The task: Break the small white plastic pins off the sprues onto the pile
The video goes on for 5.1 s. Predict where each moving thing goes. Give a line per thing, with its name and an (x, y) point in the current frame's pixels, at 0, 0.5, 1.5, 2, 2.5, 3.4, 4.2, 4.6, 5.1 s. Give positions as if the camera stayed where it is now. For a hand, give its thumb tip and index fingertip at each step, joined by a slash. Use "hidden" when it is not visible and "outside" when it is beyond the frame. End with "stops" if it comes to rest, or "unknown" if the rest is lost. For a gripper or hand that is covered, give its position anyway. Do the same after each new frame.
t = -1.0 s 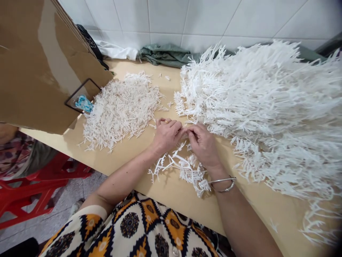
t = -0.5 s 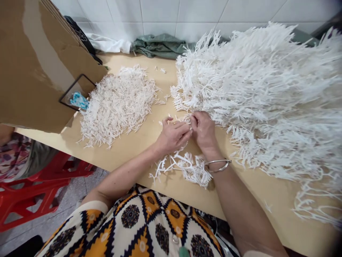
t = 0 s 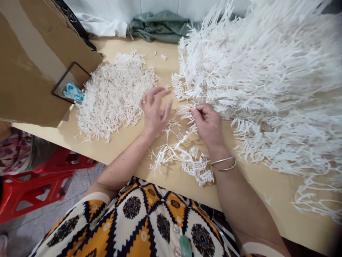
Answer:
left hand: (171, 100)/(169, 92) (186, 111)/(178, 120) (160, 98)/(156, 89) (182, 110)/(176, 118) (152, 96)/(150, 101) (185, 111)/(177, 118) (167, 101)/(166, 91) (188, 115)/(181, 121) (154, 93)/(146, 94)
right hand: (192, 109)/(193, 114) (189, 109)/(189, 114) (192, 109)/(193, 115) (189, 109)/(189, 115) (193, 108)/(193, 114) (189, 109)/(191, 113) (195, 106)/(198, 105) (190, 109)/(194, 108) (194, 107)/(194, 101)

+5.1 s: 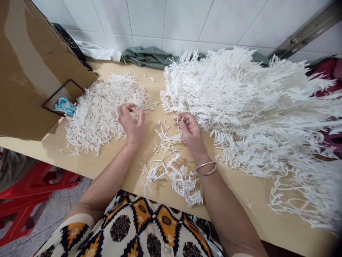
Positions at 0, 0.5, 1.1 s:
white plastic sprue with pins: (170, 136) (174, 130) (168, 134)
left hand: (145, 110)/(138, 111) (177, 135)/(174, 126) (170, 125)/(170, 126)

